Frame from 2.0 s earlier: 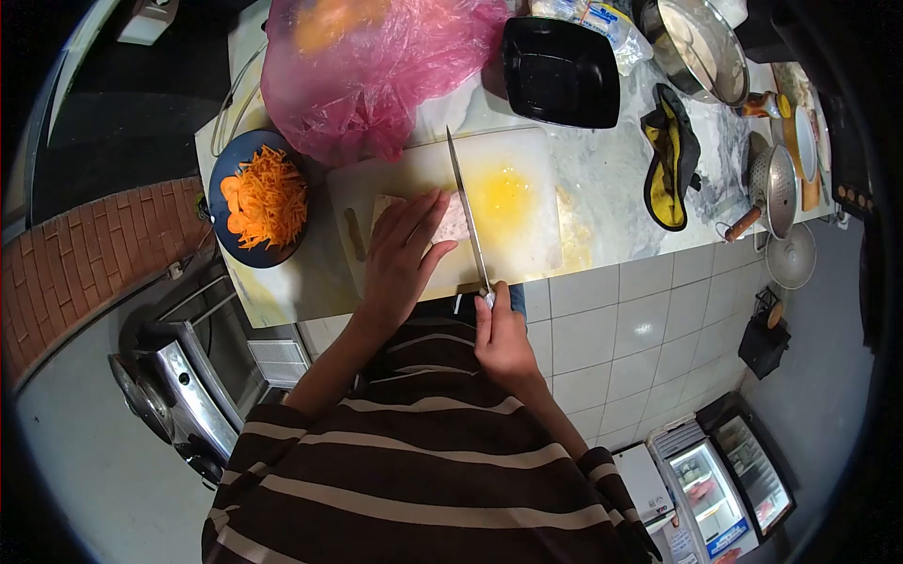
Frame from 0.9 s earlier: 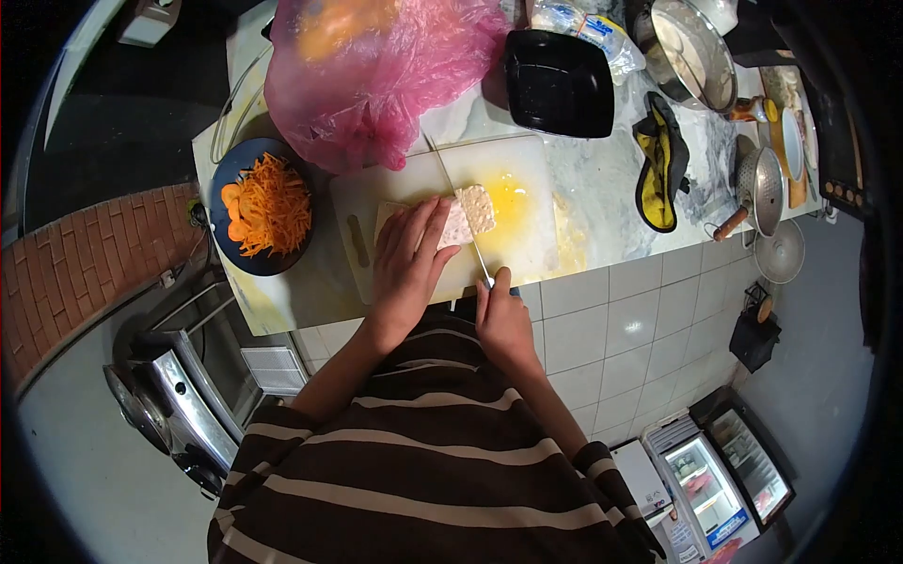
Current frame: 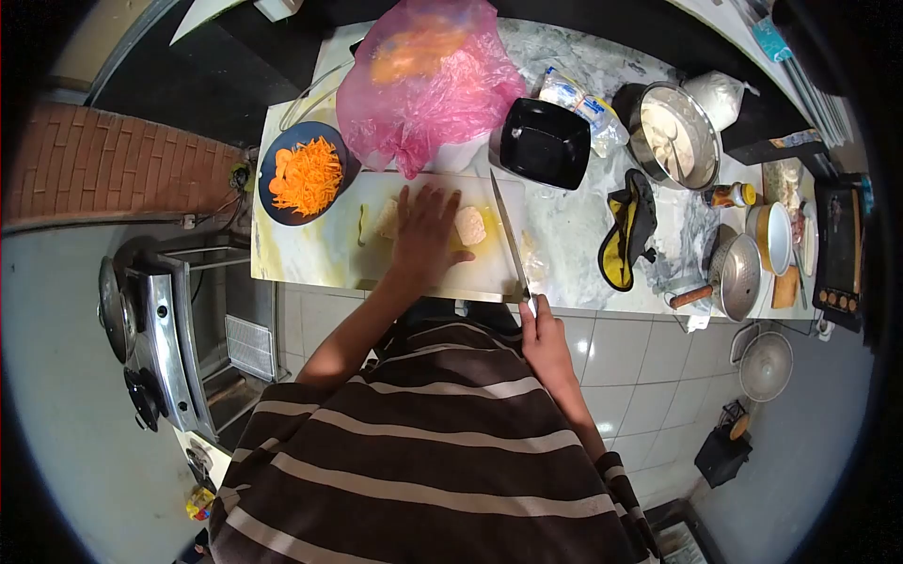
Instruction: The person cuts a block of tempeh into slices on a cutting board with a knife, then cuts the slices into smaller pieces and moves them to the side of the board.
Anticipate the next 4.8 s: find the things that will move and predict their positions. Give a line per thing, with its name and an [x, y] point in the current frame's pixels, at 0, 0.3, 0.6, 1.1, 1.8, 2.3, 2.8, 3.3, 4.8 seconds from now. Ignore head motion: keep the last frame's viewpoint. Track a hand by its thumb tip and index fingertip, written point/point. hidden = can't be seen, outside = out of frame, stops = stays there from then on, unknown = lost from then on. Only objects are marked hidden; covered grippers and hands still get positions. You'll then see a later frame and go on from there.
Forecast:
kitchen knife: [511, 243] [513, 258] [507, 257] [463, 253] [504, 244] [485, 231] stops
block of tempeh: [426, 223] [423, 227] [411, 221] [388, 212] [454, 223] stops
slice of tempeh: [470, 226] [470, 226] [470, 226] [417, 248] hidden hidden hidden hidden hidden
left hand: [465, 249]/[457, 196] [438, 254]/[435, 204] [426, 244]/[408, 199] [396, 231]/[373, 191] [471, 242]/[456, 197] [462, 240]/[447, 204] [466, 241]/[445, 205] [465, 242]/[448, 203] [464, 242]/[455, 204]
right hand: [522, 307]/[533, 298] [534, 310]/[538, 300] [527, 305]/[528, 296] [492, 297]/[495, 298] [522, 297]/[525, 286] [503, 291]/[511, 291] [499, 290]/[505, 292] stops

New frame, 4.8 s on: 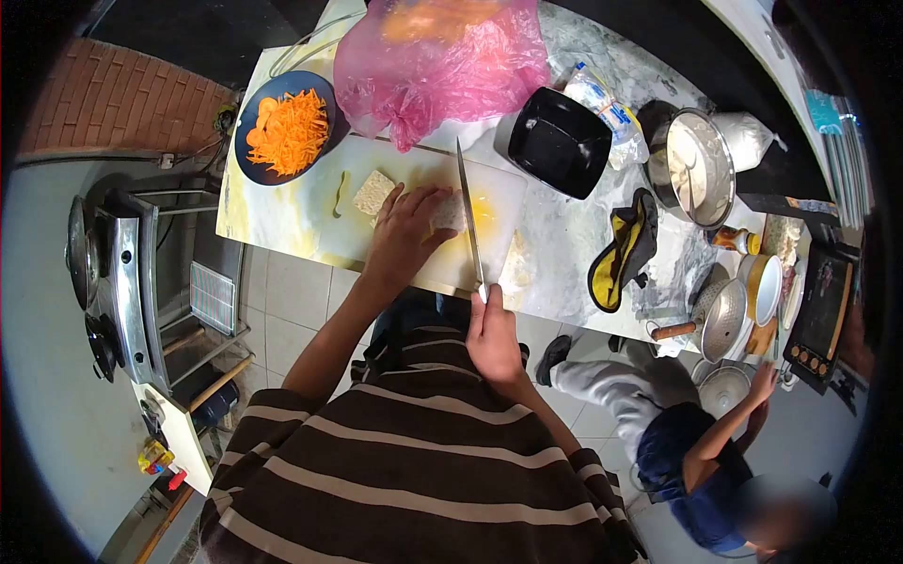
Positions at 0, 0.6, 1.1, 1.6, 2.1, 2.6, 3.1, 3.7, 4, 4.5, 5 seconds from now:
kitchen knife: [471, 226] [468, 222] [466, 224] [464, 220] [463, 218] [461, 215] [465, 228] [516, 245] [478, 244] [505, 250] [500, 253]
block of tempeh: [442, 210] [439, 209] [439, 209] [441, 210] [441, 209] [442, 206] [435, 208] [434, 208] [398, 179] [439, 201] [458, 207]
slice of tempeh: hidden hidden hidden hidden hidden [464, 207] [471, 217] [483, 217] [457, 217] hidden hidden
left hand: [451, 234]/[449, 191] [452, 234]/[451, 191] [451, 234]/[450, 191] [450, 231]/[450, 190] [450, 231]/[448, 192] [449, 230]/[448, 189] [445, 229]/[438, 184] [441, 234]/[440, 184] [406, 208]/[389, 152] [444, 228]/[448, 178] [462, 232]/[465, 184]
right hand: [475, 296]/[482, 292] [470, 294]/[481, 293] [469, 293]/[477, 289] [462, 291]/[473, 285] [460, 287]/[473, 277] [458, 276]/[468, 279] [476, 288]/[493, 282] [519, 301]/[523, 295] [488, 299]/[491, 291] [510, 311]/[514, 300] [508, 311]/[513, 306]

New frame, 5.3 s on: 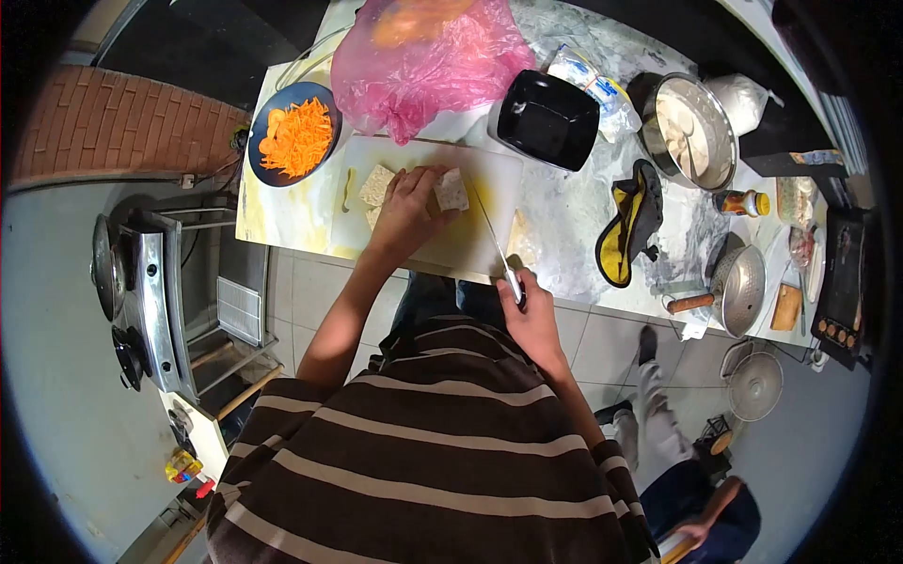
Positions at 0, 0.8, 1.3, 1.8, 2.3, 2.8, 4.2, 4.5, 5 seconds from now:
kitchen knife: [492, 235] [476, 200] [477, 204] [473, 204] [473, 206] [471, 206] stops
right hand: [502, 283]/[510, 273] [483, 266]/[493, 271] [490, 266]/[496, 269] [489, 269]/[494, 270] [489, 273]/[496, 277] [486, 276]/[494, 279] [482, 273]/[490, 276] [478, 269]/[488, 268] [471, 265]/[483, 256]

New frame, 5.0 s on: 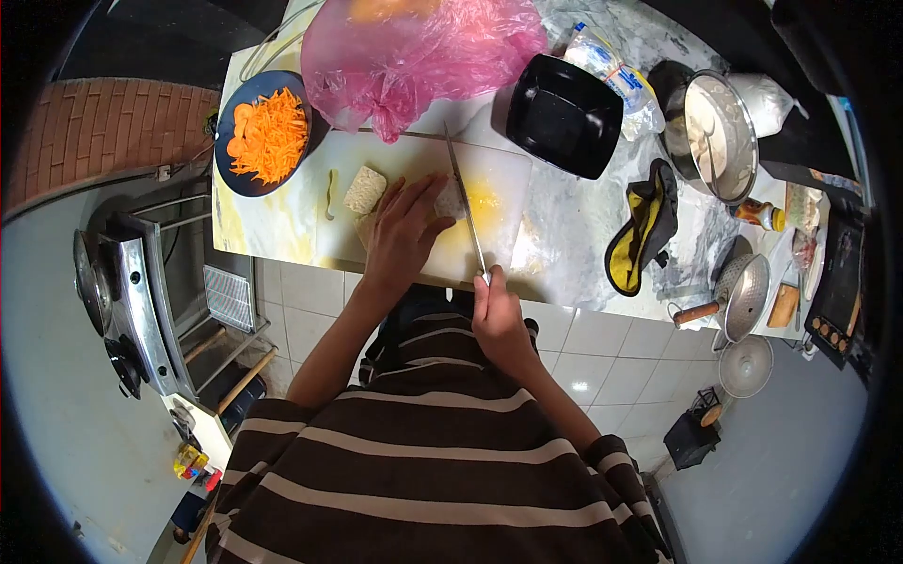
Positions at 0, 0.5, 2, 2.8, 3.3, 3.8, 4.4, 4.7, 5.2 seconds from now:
kitchen knife: [467, 210] [462, 205] [462, 241] [503, 225] [498, 224] [488, 221] [469, 212] stops
block of tempeh: [446, 197] [447, 198] [383, 172] [443, 188] stops
slice of tempeh: hidden [465, 193] [428, 221] [418, 223] stops
left hand: [447, 221]/[444, 177] [449, 222]/[439, 177] [401, 214]/[370, 154] [334, 229]/[302, 204] [336, 243]/[312, 218] [447, 218]/[435, 166] [443, 214]/[433, 166] [439, 212]/[436, 169] [446, 218]/[433, 168]
right hand: [475, 284]/[487, 269] [469, 269]/[481, 270] [493, 299]/[497, 287] [517, 293]/[516, 287] [517, 288]/[514, 281] [501, 298]/[503, 298] [485, 291]/[492, 286] stops

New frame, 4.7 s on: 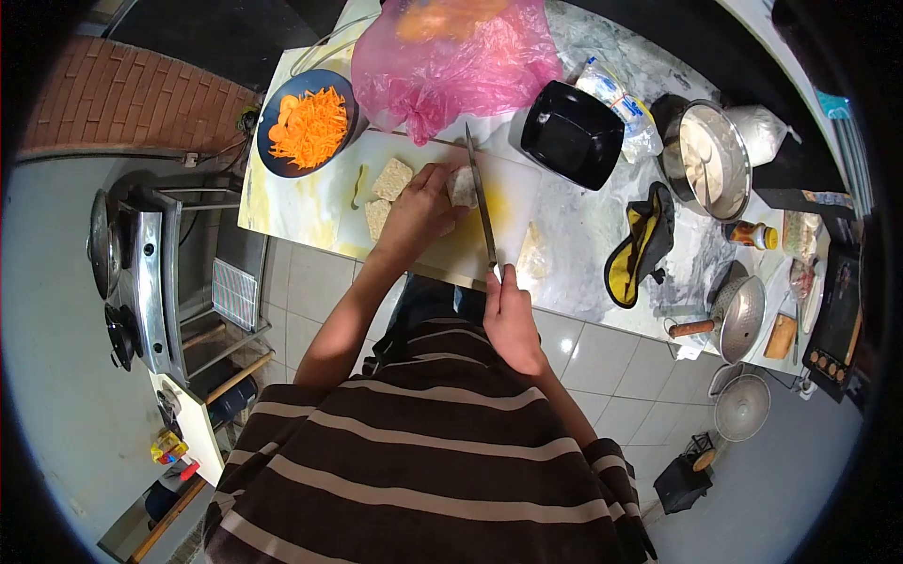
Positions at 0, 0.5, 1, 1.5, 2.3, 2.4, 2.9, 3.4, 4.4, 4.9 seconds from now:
kitchen knife: [483, 206] [481, 206] [480, 207] [478, 208] [476, 203] [476, 204] [474, 200] [472, 198] [487, 235] [520, 233]
block of tempeh: [461, 188] [461, 189] [459, 187] [459, 188] [460, 189] [459, 189] [460, 189] [459, 189] [445, 180] [418, 175]
left hand: [456, 210]/[458, 170] [462, 213]/[456, 167] [460, 210]/[456, 166] [461, 209]/[458, 167] [460, 206]/[462, 164] [460, 206]/[461, 164] [457, 207]/[460, 165] [459, 204]/[461, 164] [452, 208]/[441, 161] [425, 202]/[409, 154]
right hand: [491, 280]/[497, 278] [487, 279]/[495, 279] [485, 278]/[494, 278] [482, 274]/[493, 274] [482, 270]/[494, 264] [480, 269]/[492, 262] [477, 266]/[489, 260] [476, 254]/[486, 254] [501, 293]/[511, 295] [525, 293]/[531, 290]

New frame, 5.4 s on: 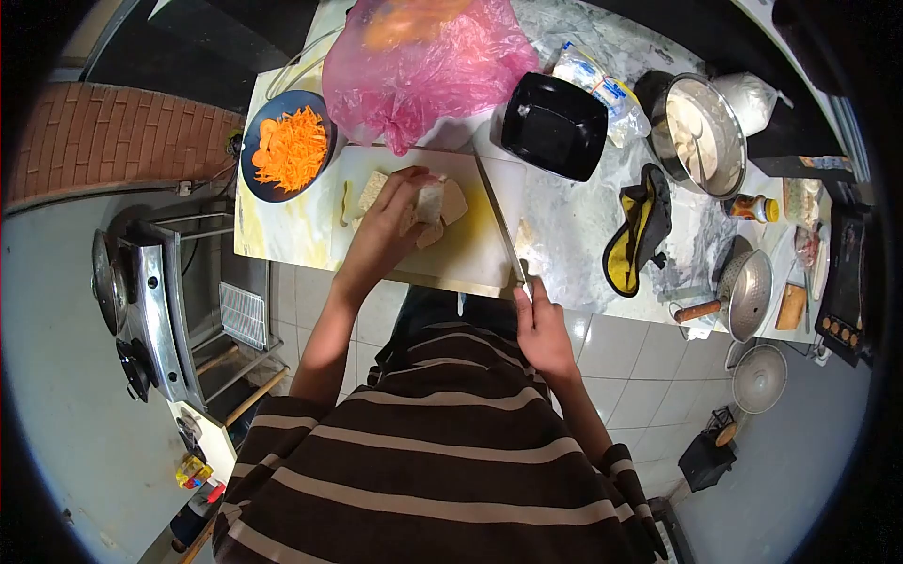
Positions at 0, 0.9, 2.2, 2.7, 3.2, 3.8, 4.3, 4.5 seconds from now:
kitchen knife: [501, 223] [462, 231] [497, 226] [474, 222] [474, 221] [470, 220] stops
block of tempeh: [427, 202] [386, 186] [455, 201] stops
slice of tempeh: [453, 200] [424, 203] hidden hidden hidden hidden hidden hidden
left hand: [424, 226]/[434, 178] [401, 209]/[377, 164] [458, 226]/[451, 177] [449, 223]/[443, 181] stops
right hand: [518, 290]/[527, 283] [488, 283]/[495, 279] [513, 292]/[518, 291] [490, 291]/[499, 281] [486, 291]/[498, 280] [484, 287]/[494, 281] [479, 284]/[494, 271] [479, 281]/[493, 267]

